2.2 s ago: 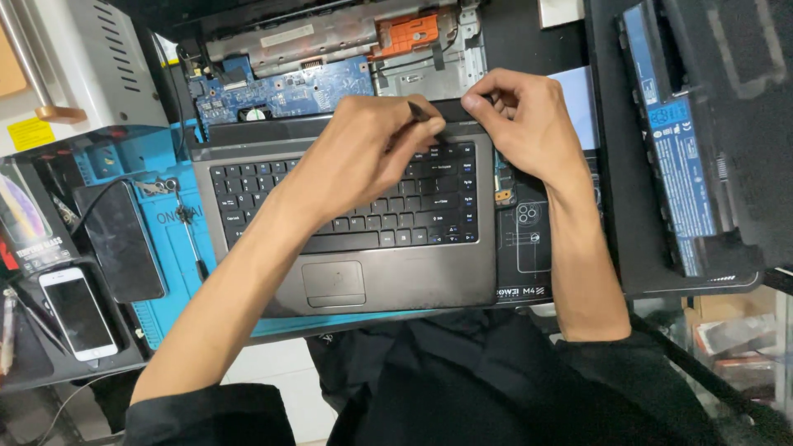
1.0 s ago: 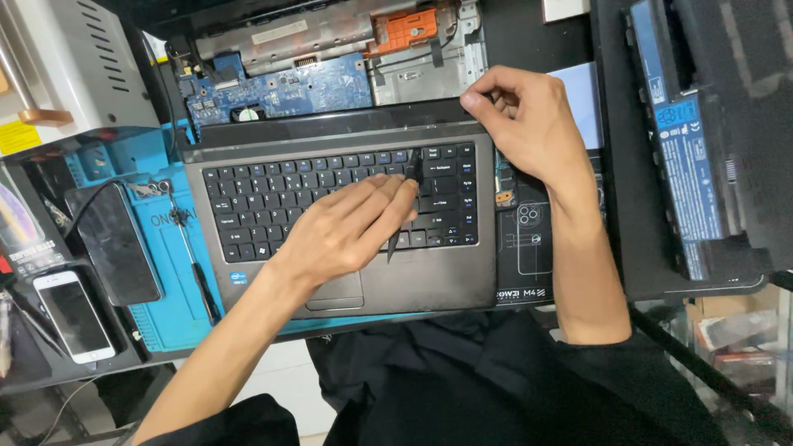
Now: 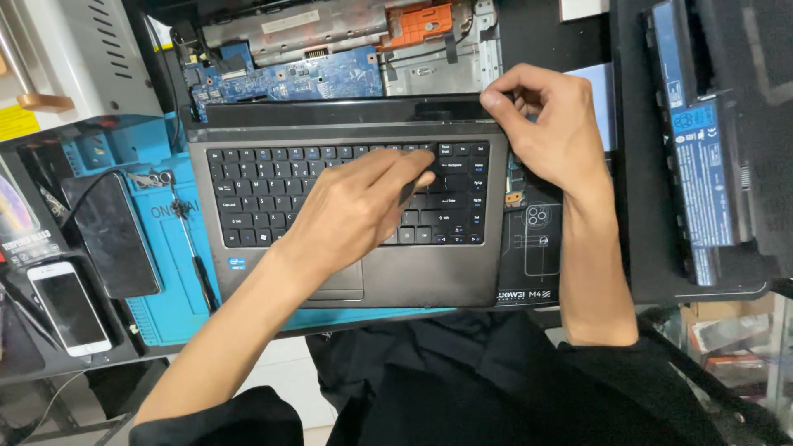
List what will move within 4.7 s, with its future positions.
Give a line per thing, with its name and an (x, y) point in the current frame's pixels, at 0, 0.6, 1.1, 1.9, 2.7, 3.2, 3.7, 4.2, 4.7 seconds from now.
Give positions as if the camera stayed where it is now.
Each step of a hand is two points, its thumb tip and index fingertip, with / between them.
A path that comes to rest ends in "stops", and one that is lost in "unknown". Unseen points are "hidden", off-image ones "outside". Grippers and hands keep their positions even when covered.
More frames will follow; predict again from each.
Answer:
black plastic spudger: (410, 187) (409, 128) (410, 146) (389, 204) (364, 182) (361, 180) (355, 182) (355, 162) (366, 194)
left hand: (412, 190)/(426, 156) (426, 137)/(426, 129) (428, 156)/(430, 138) (397, 207)/(396, 176) (378, 183)/(378, 160) (376, 178)/(376, 160) (371, 176)/(375, 162) (366, 158)/(374, 148) (378, 198)/(376, 174)
right hand: (486, 97)/(492, 94) (487, 94)/(491, 96) (488, 96)/(492, 98) (481, 99)/(487, 81) (446, 148)/(446, 85) (464, 124)/(475, 100) (470, 142)/(483, 111) (468, 150)/(480, 111) (468, 143)/(478, 109)

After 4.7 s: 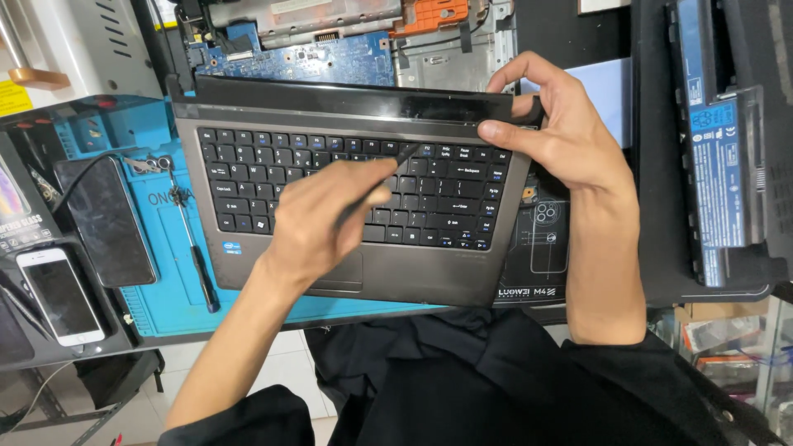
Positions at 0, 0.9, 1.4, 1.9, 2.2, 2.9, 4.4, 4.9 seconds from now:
black plastic spudger: (375, 186) (351, 176) (355, 166) (330, 186) (197, 224) (180, 216) (220, 191) (190, 154)
left hand: (388, 190)/(387, 165) (366, 173)/(368, 154) (369, 163)/(373, 147) (345, 180)/(345, 161) (210, 206)/(217, 190) (194, 222)/(188, 196) (234, 192)/(227, 170) (200, 149)/(215, 138)
right hand: (482, 134)/(493, 98) (487, 137)/(496, 100) (484, 137)/(495, 99) (484, 135)/(492, 95) (491, 126)/(489, 93) (442, 112)/(445, 82) (319, 142)/(320, 79) (320, 143)/(319, 79)

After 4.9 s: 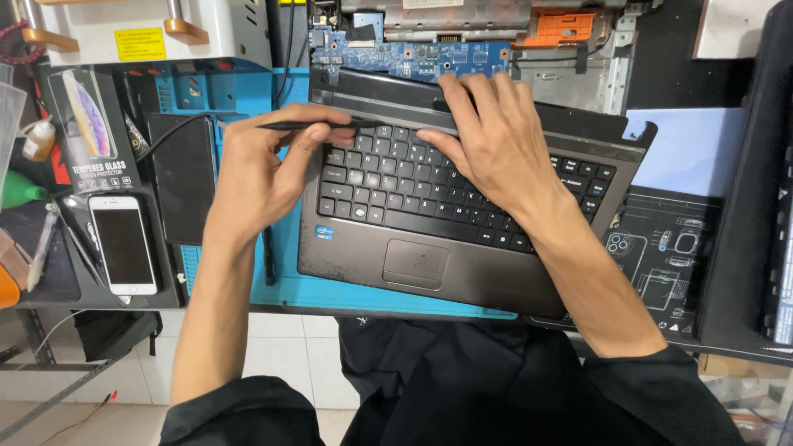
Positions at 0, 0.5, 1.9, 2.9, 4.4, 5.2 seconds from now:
black plastic spudger: (316, 125) (355, 169) (328, 123) (327, 138) (372, 160) (380, 139)
left hand: (327, 122)/(342, 114) (346, 184)/(366, 155) (337, 118)/(352, 112) (339, 134)/(353, 126) (383, 168)/(387, 145) (391, 149)/(398, 128)
right hand: (423, 138)/(445, 77) (422, 139)/(444, 78) (419, 140)/(441, 77) (421, 140)/(441, 77) (420, 140)/(442, 79) (449, 118)/(443, 75)

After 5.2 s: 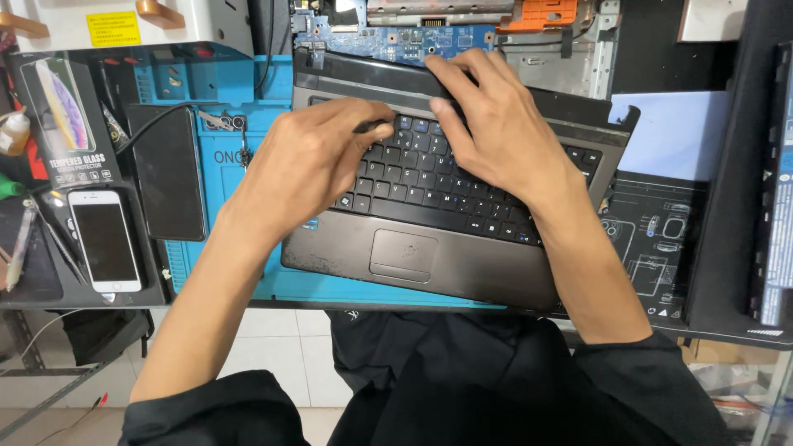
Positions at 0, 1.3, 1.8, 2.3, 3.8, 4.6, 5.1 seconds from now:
black plastic spudger: (367, 126) (366, 152) (387, 176) (393, 177) (336, 133) (343, 128) (347, 125)
left hand: (379, 137)/(385, 114) (376, 158)/(384, 130) (395, 182)/(394, 153) (399, 178)/(398, 151) (307, 161)/(329, 111) (339, 109)/(332, 106) (318, 147)/(335, 116)
right hand: (437, 105)/(431, 60) (450, 96)/(436, 63) (446, 96)/(435, 64) (448, 95)/(436, 64) (437, 133)/(432, 65) stops

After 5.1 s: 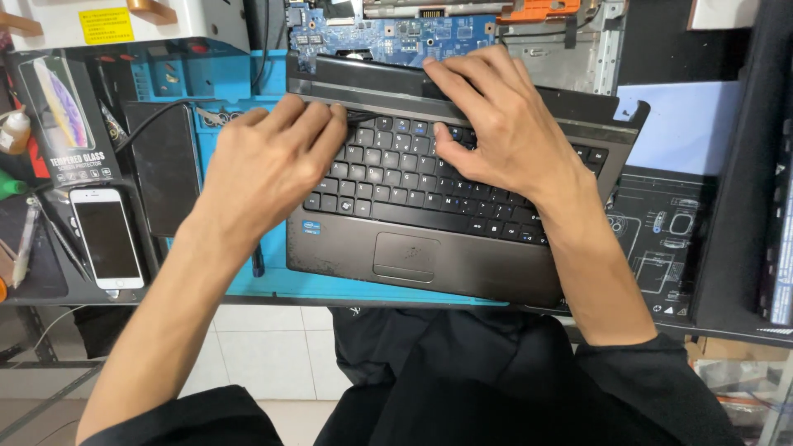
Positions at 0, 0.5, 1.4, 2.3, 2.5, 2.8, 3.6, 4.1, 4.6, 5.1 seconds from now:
black plastic spudger: (342, 119) (340, 129) (375, 150) (376, 125) (363, 133) (370, 175) (379, 182) (395, 243) (397, 252) (398, 261)
left hand: (313, 142)/(330, 110) (324, 147)/(339, 114) (352, 160)/(368, 125) (348, 141)/(368, 123) (341, 155)/(357, 128) (393, 182)/(387, 145) (359, 203)/(386, 163) (373, 267)/(392, 237) (402, 264)/(398, 252) (387, 279)/(400, 243)
right hand: (441, 128)/(431, 64) (443, 126)/(430, 64) (493, 95)/(459, 69) (497, 107)/(457, 70) (492, 103)/(456, 69) (486, 99)/(447, 68) (452, 236)/(438, 184) (449, 233)/(435, 183) (457, 225)/(437, 186) (461, 236)/(440, 197)

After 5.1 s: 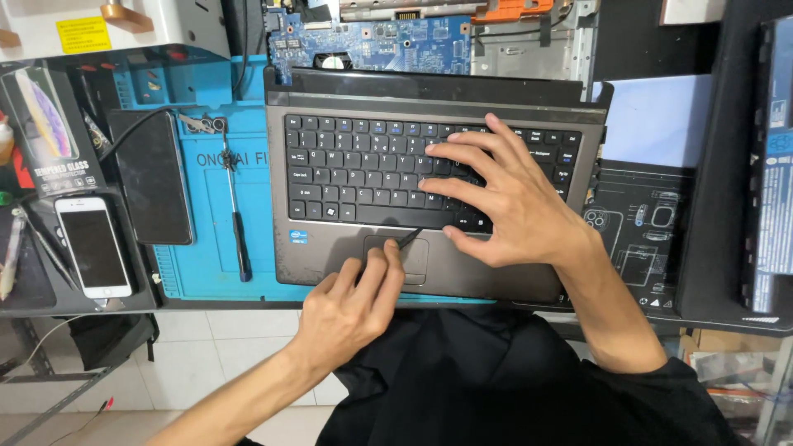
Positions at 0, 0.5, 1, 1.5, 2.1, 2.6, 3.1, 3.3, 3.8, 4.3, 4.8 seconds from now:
black plastic spudger: (387, 258) (365, 245) (318, 193) (347, 153) (396, 172) (350, 146) (401, 166) (409, 168) (430, 133) (441, 115) (443, 187)
left hand: (376, 276)/(387, 240) (362, 261)/(365, 243) (308, 213)/(330, 198) (355, 160)/(345, 150) (402, 164)/(401, 159) (363, 143)/(362, 131) (412, 168)/(415, 149) (420, 166)/(424, 147) (420, 142)/(441, 122) (432, 128)/(446, 108) (436, 187)/(441, 173)
right hand: (448, 231)/(426, 192) (446, 220)/(439, 201) (448, 190)/(462, 109) (467, 143)/(480, 72) (466, 132)/(488, 70) (469, 139)/(483, 71) (466, 136)/(483, 73) (464, 138)/(482, 74) (464, 136)/(482, 73) (493, 101)/(481, 67) (493, 103)/(478, 65)

